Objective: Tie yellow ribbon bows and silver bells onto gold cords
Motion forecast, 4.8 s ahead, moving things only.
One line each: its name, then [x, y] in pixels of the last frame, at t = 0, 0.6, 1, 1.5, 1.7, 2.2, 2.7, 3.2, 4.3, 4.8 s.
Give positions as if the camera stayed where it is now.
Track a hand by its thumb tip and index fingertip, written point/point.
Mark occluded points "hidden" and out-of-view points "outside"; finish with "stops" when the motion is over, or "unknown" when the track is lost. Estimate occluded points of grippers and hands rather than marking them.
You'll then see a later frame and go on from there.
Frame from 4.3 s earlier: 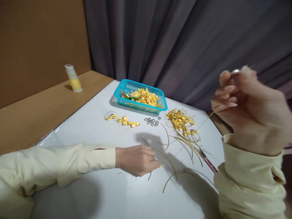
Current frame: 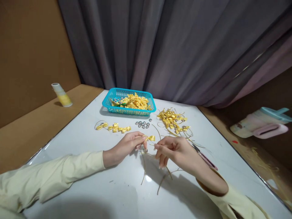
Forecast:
yellow ribbon bow: [150, 138] [151, 140] [151, 140] [150, 142] [150, 143] [149, 143] [149, 142] [150, 143] [154, 163] [155, 164]
needle with thin yellow thread: [153, 145] [154, 145] [154, 145] [153, 146] [152, 147] [151, 148] [149, 149] [150, 147] [143, 150] [143, 149]
left hand: [148, 137]/[147, 143] [149, 137]/[146, 144] [149, 138]/[147, 144] [150, 139]/[147, 145] [149, 141]/[147, 146] [149, 143]/[147, 148] [148, 141]/[147, 145] [150, 142]/[147, 147] [144, 165]/[152, 167] [146, 166]/[151, 167]
right hand: [150, 148]/[157, 157] [153, 147]/[157, 153] [156, 149]/[156, 153] [154, 149]/[155, 154] [153, 149]/[155, 153] [153, 151]/[153, 155] [151, 149]/[153, 157] [149, 148]/[153, 160] [151, 152]/[151, 146] [151, 154]/[149, 148]

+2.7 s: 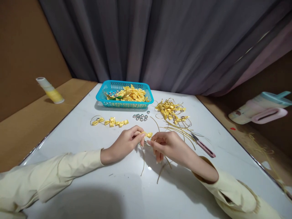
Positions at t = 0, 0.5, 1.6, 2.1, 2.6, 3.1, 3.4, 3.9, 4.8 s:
yellow ribbon bow: [147, 134] [148, 136] [152, 155] [153, 156] [154, 153] [151, 149] [151, 148] [152, 153] [151, 149]
needle with thin yellow thread: [147, 141] [148, 140] [141, 143] [140, 142] hidden hidden hidden hidden hidden
left hand: [146, 133]/[145, 137] [148, 134]/[145, 140] [143, 157]/[151, 159] [144, 159]/[150, 159] [150, 158]/[149, 151] [147, 148]/[149, 147] [146, 147]/[148, 146] [146, 150]/[148, 151] [147, 148]/[150, 149]
right hand: [149, 141]/[152, 149] [147, 140]/[152, 152] [149, 145]/[149, 139] [149, 146]/[147, 141] [148, 144]/[146, 137] [145, 137]/[151, 138] [145, 137]/[154, 149] [144, 141]/[154, 156] [146, 134]/[153, 151]

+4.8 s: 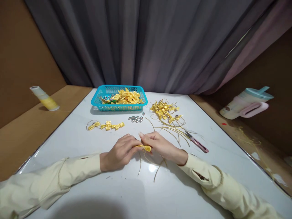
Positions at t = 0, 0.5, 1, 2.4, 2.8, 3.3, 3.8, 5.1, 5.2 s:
yellow ribbon bow: [145, 148] [145, 147] [145, 144] [146, 146] [143, 137] [141, 133] stops
silver bell: hidden hidden hidden hidden [141, 145] [140, 141] [139, 137] hidden hidden
needle with thin yellow thread: hidden hidden hidden [151, 132] [155, 121] [157, 120] [161, 120] [160, 120] [157, 121]
left hand: [141, 147]/[144, 148] [140, 145]/[142, 146] [138, 143]/[141, 143] [142, 144]/[142, 146] [141, 136]/[140, 139] [139, 131]/[138, 135] [139, 131]/[137, 134] [139, 133]/[138, 136] [140, 133]/[138, 137]
right hand: [139, 134]/[147, 150] [139, 139]/[145, 149] [138, 135]/[144, 145] [155, 115]/[163, 125] [162, 108]/[170, 120] [174, 100]/[179, 113] [180, 99]/[186, 110] [182, 99]/[178, 104] [179, 101]/[175, 106]

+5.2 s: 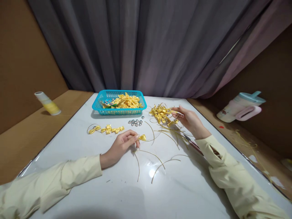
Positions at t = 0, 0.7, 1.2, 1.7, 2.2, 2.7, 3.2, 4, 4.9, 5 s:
silver bell: hidden [135, 150] [137, 148] [139, 150] [138, 149] [139, 147] [140, 145] [140, 143] [142, 140] [141, 141]
needle with thin yellow thread: [156, 125] [148, 137] [149, 136] [149, 135] [149, 134] [150, 133] [152, 131] [141, 141] [144, 138] [145, 137]
right hand: [176, 105]/[173, 110] [150, 137]/[148, 149] [149, 134]/[152, 146] [148, 131]/[153, 142] [150, 130]/[153, 140] [153, 128]/[156, 138] [155, 126]/[157, 135] [142, 149]/[143, 148] [143, 138]/[153, 147] [144, 138]/[153, 147]

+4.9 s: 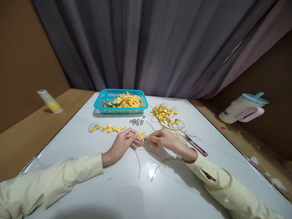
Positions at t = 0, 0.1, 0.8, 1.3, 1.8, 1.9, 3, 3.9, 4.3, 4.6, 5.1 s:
yellow ribbon bow: [141, 135] [142, 136] [143, 137] [144, 139] [146, 140] [146, 140] [143, 135] [145, 140] [145, 140] [148, 148] [151, 162]
silver bell: [143, 140] [143, 140] [145, 141] [145, 143] [143, 142] [143, 142] [142, 139] [143, 143] [142, 143] [145, 151] hidden
needle with thin yellow thread: [146, 137] [146, 137] [150, 135] [150, 134] [152, 133] [152, 133] hidden [149, 136] [151, 132] [150, 136] [157, 145]
left hand: [140, 133]/[138, 136] [140, 133]/[139, 136] [142, 134]/[141, 136] [143, 136]/[142, 139] [144, 138]/[143, 142] [144, 139]/[142, 142] [141, 135]/[142, 138] [143, 138]/[143, 142] [144, 138]/[143, 143] [146, 146]/[145, 151] [139, 161]/[149, 166]
right hand: [144, 137]/[154, 147] [145, 137]/[154, 146] [152, 132]/[159, 141] [152, 131]/[160, 139] [154, 128]/[162, 136] [154, 128]/[162, 136] [143, 137]/[147, 147] [152, 134]/[154, 140] [155, 128]/[158, 135] [151, 131]/[156, 138] [159, 137]/[159, 144]

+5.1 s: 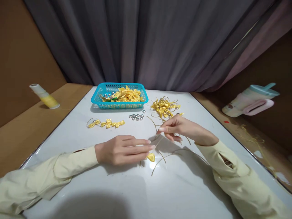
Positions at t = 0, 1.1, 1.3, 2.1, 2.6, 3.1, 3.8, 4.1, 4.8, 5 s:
yellow ribbon bow: [151, 158] [151, 162] [151, 164] [150, 164] [150, 163] [150, 156] [145, 138] [144, 138] [145, 144] [145, 144]
silver bell: hidden hidden hidden hidden hidden [144, 157] [143, 141] [141, 140] [142, 146] [142, 147]
needle with thin yellow thread: [157, 141] [144, 145] [144, 145] [144, 145] [145, 145] [150, 144] hidden hidden hidden hidden
left hand: [138, 157]/[149, 162] [139, 163]/[146, 172] [139, 164]/[145, 173] [141, 164]/[143, 164] [141, 163]/[144, 165] [141, 154]/[148, 156] [142, 135]/[142, 140] [141, 134]/[139, 138] [144, 139]/[141, 144] [144, 140]/[141, 145]
right hand: [159, 132]/[159, 139] [150, 157]/[145, 163] [148, 158]/[145, 163] [150, 159]/[142, 161] [151, 159]/[142, 159] [153, 144]/[143, 141] [145, 151]/[148, 152] [139, 144]/[145, 148] [145, 144]/[149, 151] [145, 144]/[148, 151]

